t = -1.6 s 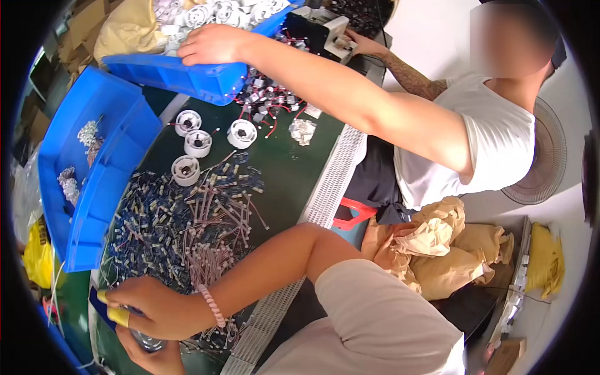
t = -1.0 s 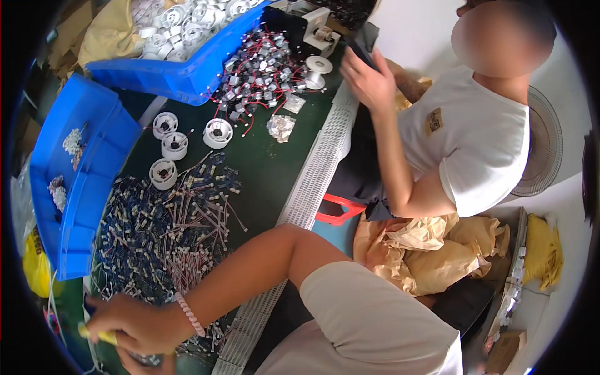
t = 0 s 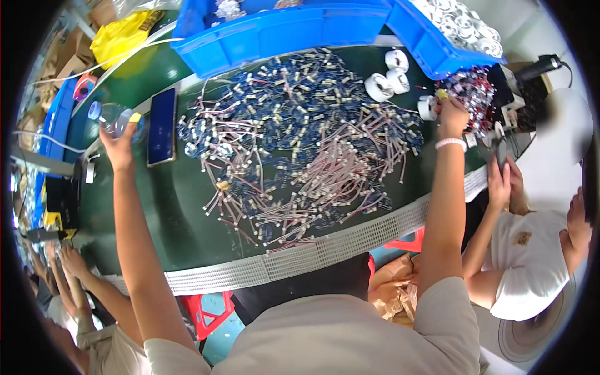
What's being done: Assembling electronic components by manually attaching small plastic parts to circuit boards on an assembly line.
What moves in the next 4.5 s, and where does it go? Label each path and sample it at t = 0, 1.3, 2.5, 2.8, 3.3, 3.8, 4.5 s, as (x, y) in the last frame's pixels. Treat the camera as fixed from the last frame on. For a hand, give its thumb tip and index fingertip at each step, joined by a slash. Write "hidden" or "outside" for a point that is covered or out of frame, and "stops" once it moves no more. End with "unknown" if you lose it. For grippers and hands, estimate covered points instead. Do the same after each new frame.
round white plastic housing: (428, 108) (308, 114) (301, 117) (281, 146) (297, 167) (277, 163) (254, 157)
small blue circuit board: hidden (264, 144) (247, 163) (253, 161) (257, 166) (263, 166) (231, 151)
left hand: (132, 120)/(108, 117) (258, 155)/(260, 143) (250, 169)/(243, 158) (251, 168)/(248, 150) (255, 173)/(256, 157) (259, 175)/(262, 162) (228, 157)/(224, 144)
right hand: (440, 96)/(439, 93) (323, 127)/(316, 109) (313, 113)/(310, 102) (294, 141)/(292, 129) (280, 169)/(272, 159) (278, 172)/(274, 160) (332, 143)/(337, 138)

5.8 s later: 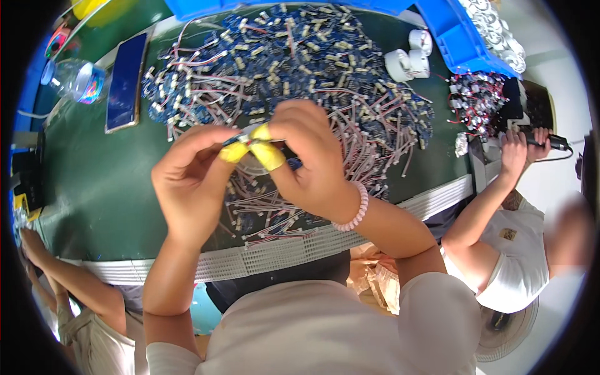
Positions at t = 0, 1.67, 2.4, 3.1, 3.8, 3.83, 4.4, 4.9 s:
round white plastic housing: (253, 161) (72, 177) stops
round white plastic housing: (398, 66) (299, 136) hidden hidden (269, 162) (270, 156) (255, 139) (257, 148)
small blue circuit board: hidden hidden (251, 145) (254, 149) (254, 138) (249, 136) (233, 129) (257, 139)
left hand: (235, 153)/(236, 134) (248, 142)/(256, 124) (242, 155)/(246, 135) (248, 157)/(250, 148) (245, 146)/(243, 133) (240, 143)/(237, 128) (229, 139)/(228, 117) (254, 153)/(253, 131)
right hand: (262, 153)/(263, 136) (303, 125)/(305, 107) (280, 151)/(267, 138) (274, 163)/(263, 144) (279, 152)/(269, 138) (291, 134)/(284, 120) (323, 85)/(319, 73) (279, 137)/(276, 117)

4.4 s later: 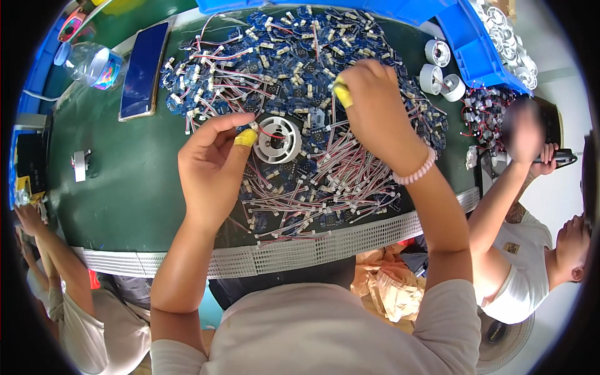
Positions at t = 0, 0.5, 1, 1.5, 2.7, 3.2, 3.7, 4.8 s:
round white plastic housing: (277, 140) (280, 149) (279, 162) (280, 171) (278, 196) (106, 154) (86, 165) (86, 165)
round white plastic housing: (437, 53) (437, 53) (437, 53) (437, 53) (437, 53) (431, 49) (429, 34) (314, 161)
small blue circuit board: (251, 128) (276, 139) (265, 139) hidden (264, 174) (184, 176) (102, 180) (102, 180)
short wire with white connectors: hidden (289, 128) (276, 140) hidden (267, 175) (176, 161) (80, 146) (80, 146)
left hand: (249, 138)/(249, 115) (274, 153)/(275, 131) (263, 153)/(267, 135) (264, 156)/(277, 141) (259, 180)/(262, 167) (104, 159)/(94, 148) (286, 147)/(295, 125) (265, 154)/(271, 138)
right hand: (345, 91)/(341, 78) (301, 139)/(299, 119) (289, 149)/(280, 135) (293, 159)/(289, 151) (283, 183)/(291, 179) (433, 46)/(434, 41) (424, 45)/(420, 40) (314, 140)/(315, 128)

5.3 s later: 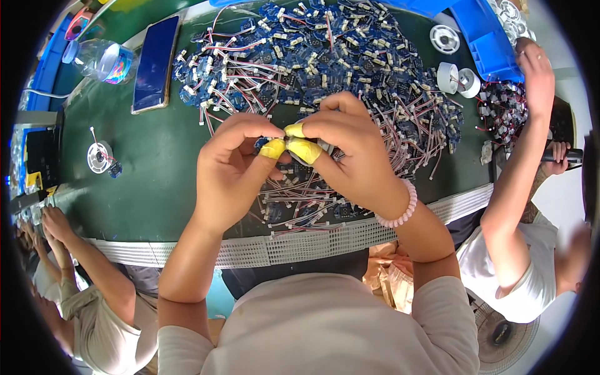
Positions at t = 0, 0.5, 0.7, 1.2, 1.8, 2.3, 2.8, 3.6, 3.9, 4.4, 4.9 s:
round white plastic housing: (325, 150) (315, 150) (311, 151) (302, 151) (298, 154) (295, 157) (315, 171) (121, 145) (93, 119) stops
round white plastic housing: (444, 39) (444, 39) (444, 39) (444, 39) (444, 39) (444, 39) (444, 39) (444, 39) (444, 41) (360, 112) (335, 139)
small blue circuit board: (267, 143) (280, 137) (281, 137) (273, 119) (271, 118) (276, 127) (285, 136) hidden hidden hidden hidden
small blue circuit board: hidden hidden hidden hidden hidden hidden hidden hidden hidden (304, 123) (277, 124)
short wire with white connectors: hidden hidden hidden hidden (292, 123) (322, 137) (302, 138) hidden hidden hidden hidden
left hand: (275, 151)/(281, 131) (274, 147)/(285, 124) (270, 143)/(277, 130) (268, 126)/(272, 108) (269, 132)/(274, 109) (270, 138)/(278, 119) (283, 146)/(291, 128) (77, 154)/(78, 142) (121, 114)/(110, 90) (284, 142)/(295, 124) (277, 138)/(280, 115)
right hand: (303, 149)/(301, 136) (302, 153)/(300, 134) (299, 155)/(298, 141) (378, 119)/(380, 102) (301, 132)/(297, 117) (305, 141)/(304, 127) (310, 147)/(303, 133) (449, 69)/(457, 64) (459, 47)/(464, 45) (371, 100)/(370, 85) (305, 141)/(306, 125)

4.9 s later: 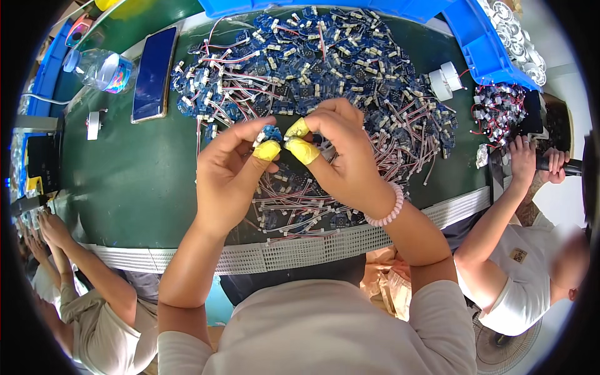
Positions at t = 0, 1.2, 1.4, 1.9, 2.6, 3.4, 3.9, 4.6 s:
round white plastic housing: (325, 149) (298, 165) (295, 165) (283, 141) (289, 159) (281, 167) (279, 174) (287, 181)
small blue circuit board: (270, 135) (282, 132) (278, 129) (247, 119) (267, 136) (266, 143) (265, 146) (271, 153)
short wire with white connectors: hidden hidden hidden hidden (277, 133) (288, 147) (288, 152) (298, 157)
left hand: (270, 148)/(273, 126) (273, 139)/(278, 127) (270, 136)/(276, 122) (247, 125)/(251, 105) (268, 147)/(269, 124) (264, 154)/(266, 134) (261, 156)/(265, 138) (268, 164)/(270, 146)
right hand: (297, 151)/(298, 135) (298, 153)/(301, 140) (301, 153)/(298, 137) (272, 204)/(270, 191) (296, 137)/(291, 125) (294, 150)/(290, 138) (291, 158)/(291, 143) (298, 161)/(294, 152)

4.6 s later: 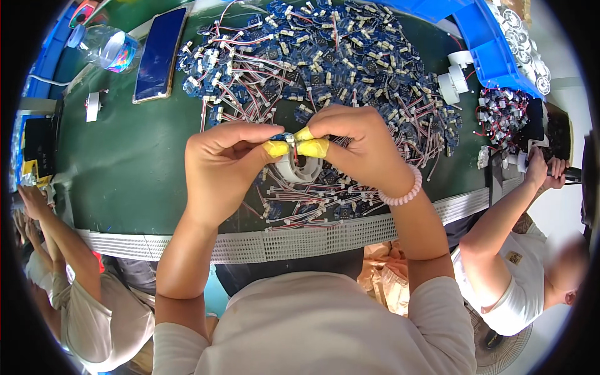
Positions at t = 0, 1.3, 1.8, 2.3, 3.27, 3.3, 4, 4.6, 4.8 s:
round white plastic housing: (299, 165) (112, 143) (81, 159) (81, 159) (81, 159) (81, 159) (81, 159) hidden hidden
round white plastic housing: (460, 59) hidden (380, 128) (337, 146) (301, 158) (303, 158) (299, 133) (284, 143) (281, 148)
small blue circuit board: hidden hidden hidden (292, 135) hidden hidden (260, 120) (273, 120) (275, 123)
short wire with white connectors: (314, 140) (99, 130) (85, 133) (85, 133) (85, 133) (85, 133) (85, 133) hidden hidden
short wire with white connectors: hidden hidden hidden hidden hidden hidden (379, 111) (298, 121) (292, 125)
left hand: (276, 148)/(280, 130) (92, 150)/(87, 141) (258, 141)/(272, 124) (279, 137)/(283, 127) (271, 142)/(290, 127) (272, 142)/(292, 127) (260, 129)/(266, 109) (269, 130)/(275, 107) (271, 134)/(278, 111)
right hand: (307, 147)/(304, 138) (456, 45)/(453, 38) (380, 98)/(390, 87) (314, 138)/(320, 120) (305, 153)/(305, 135) (304, 155)/(305, 137) (376, 123)/(379, 101) (302, 129)/(301, 117) (300, 137)/(302, 126)

